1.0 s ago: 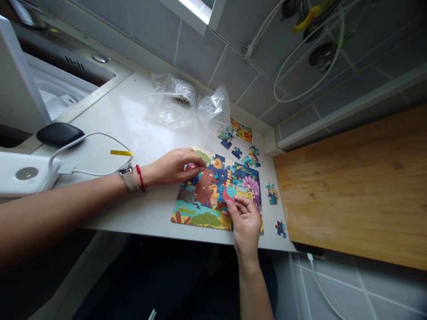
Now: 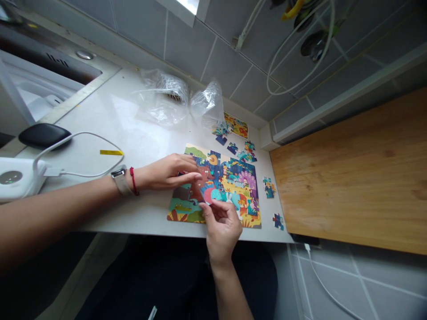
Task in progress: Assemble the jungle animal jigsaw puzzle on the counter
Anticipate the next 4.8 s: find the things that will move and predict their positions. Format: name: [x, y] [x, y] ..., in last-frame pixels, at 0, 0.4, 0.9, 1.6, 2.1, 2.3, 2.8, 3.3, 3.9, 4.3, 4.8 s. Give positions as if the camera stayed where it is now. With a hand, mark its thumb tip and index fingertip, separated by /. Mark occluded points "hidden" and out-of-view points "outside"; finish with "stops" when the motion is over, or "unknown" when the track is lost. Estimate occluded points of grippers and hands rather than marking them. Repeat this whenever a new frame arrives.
red and teal puzzle piece: [211, 196] [182, 190] stops
left hand: [201, 177]/[200, 185] [199, 164]/[192, 174] [191, 181]/[199, 171] [188, 186]/[202, 167] [188, 184]/[202, 168] [187, 178]/[202, 167] [194, 166]/[200, 164] [186, 183]/[196, 153] [192, 167]/[194, 156] [191, 165]/[192, 155] [195, 167]/[194, 155]
right hand: [202, 205]/[210, 205] [163, 220]/[178, 194] [166, 227]/[173, 202] [190, 216]/[191, 194] [191, 210]/[190, 194] [191, 209]/[190, 193] [193, 209]/[195, 190] [197, 207]/[194, 194] [211, 225]/[209, 206] [239, 224]/[244, 209] [240, 229]/[248, 210]

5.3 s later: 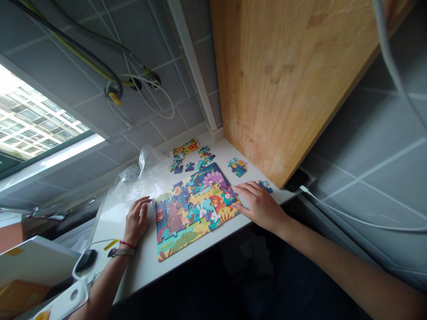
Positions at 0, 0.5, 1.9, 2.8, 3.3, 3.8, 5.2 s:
purple plant and rabbit puzzle piece: [229, 196] [232, 193] [231, 192] [243, 195] [239, 196] [235, 206] [236, 209]
right hand: [235, 201]/[229, 188] [232, 198]/[227, 187] [235, 186]/[226, 185] [246, 200]/[232, 190] [234, 194]/[230, 188] [233, 200]/[232, 198] [236, 213]/[228, 205]

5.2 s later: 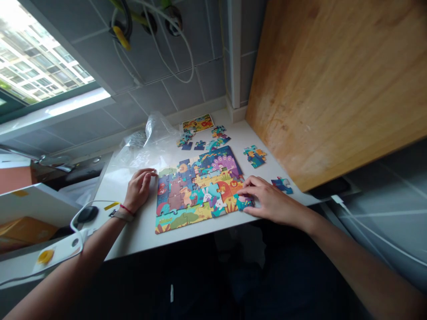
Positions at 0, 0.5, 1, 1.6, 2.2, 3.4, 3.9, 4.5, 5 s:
purple plant and rabbit puzzle piece: [244, 202] [245, 195] [225, 206] [212, 212] [210, 209] stops
left hand: [150, 174]/[157, 177] [147, 178]/[157, 177] [132, 176]/[151, 177] [132, 180]/[152, 181] [133, 178]/[152, 181] [132, 178]/[152, 181] [138, 179]/[153, 181] [145, 182]/[155, 181] [140, 181]/[153, 180]
right hand: [244, 206]/[236, 196] [241, 205]/[237, 189] [223, 214]/[219, 201] [205, 225]/[201, 203] [203, 219]/[198, 204] [207, 238]/[188, 209] [219, 207]/[222, 182] [255, 165]/[258, 151] [256, 159]/[257, 156]

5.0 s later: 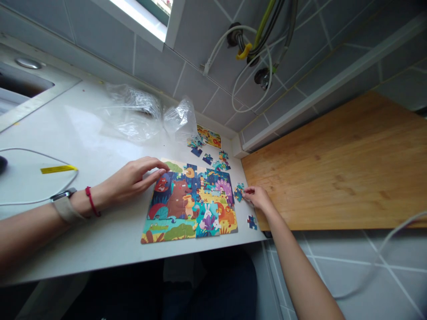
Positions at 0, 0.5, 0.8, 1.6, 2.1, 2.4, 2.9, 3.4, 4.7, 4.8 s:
dark blue and teal puzzle piece: [240, 193] [243, 193] [235, 196] [218, 170] [207, 178] [208, 177] [221, 167] [223, 165] [214, 170] [214, 171]
left hand: [164, 172]/[167, 173] [165, 175]/[168, 175] [166, 173]/[170, 171] [192, 167]/[195, 162] [199, 190]/[204, 169] [195, 182]/[201, 169] [195, 182]/[201, 171] [196, 184]/[201, 182] [213, 169]/[205, 164] [212, 170]/[205, 167]
right hand: [241, 195]/[242, 193] [238, 194]/[241, 192] [236, 195]/[236, 187] [221, 168]/[222, 171] [210, 178]/[208, 178] [210, 179]/[210, 166] [221, 170]/[224, 160] [224, 166]/[224, 167] [225, 164]/[218, 166] [225, 164]/[218, 166]

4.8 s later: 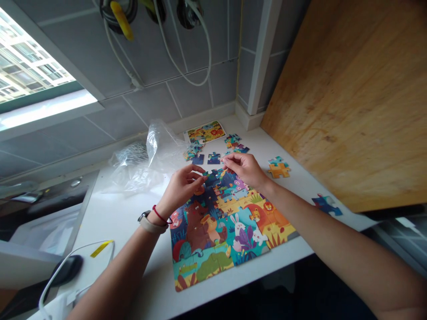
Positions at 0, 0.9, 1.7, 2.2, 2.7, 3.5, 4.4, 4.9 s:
orange and turquoise puzzle piece: [279, 168] [279, 168] [279, 168] [279, 168] [279, 168] [279, 164] [280, 167] [227, 182]
left hand: [210, 177]/[205, 176] [210, 175]/[210, 175] [210, 185]/[213, 180] [207, 183]/[214, 179] [159, 196]/[168, 191] [161, 199]/[165, 213] [153, 199]/[164, 209] [169, 213]/[178, 207]
right hand: [221, 160]/[220, 164] [216, 178]/[208, 172] [220, 177]/[218, 179] [220, 174]/[219, 176] [219, 176]/[218, 179] [272, 172]/[262, 150] [276, 175]/[278, 174] [206, 194]/[218, 184]

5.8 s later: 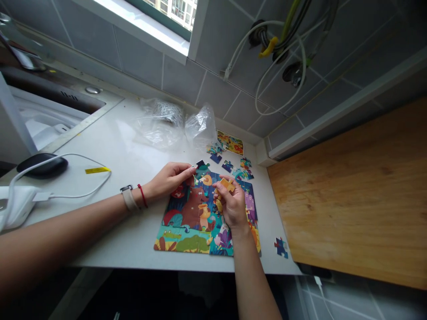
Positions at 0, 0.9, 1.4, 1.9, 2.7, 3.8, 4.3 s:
dark blue and teal puzzle piece: [202, 169] [195, 158] [199, 167] [204, 172] [203, 180] [226, 169] [225, 170]
orange and turquoise puzzle piece: [226, 186] [229, 189] [231, 191] [222, 200] [214, 209] [234, 198] [230, 197]
left hand: [198, 170]/[191, 185] [190, 158]/[188, 165] [194, 169]/[191, 169] [199, 179]/[193, 178] [199, 175]/[199, 179] [182, 151]/[188, 165] [179, 151]/[190, 166]
right hand: [218, 183]/[221, 177] [239, 175]/[230, 181] [241, 175]/[230, 185] [219, 182]/[218, 182] [206, 190]/[207, 192] [237, 177]/[236, 186] [230, 178]/[232, 182]

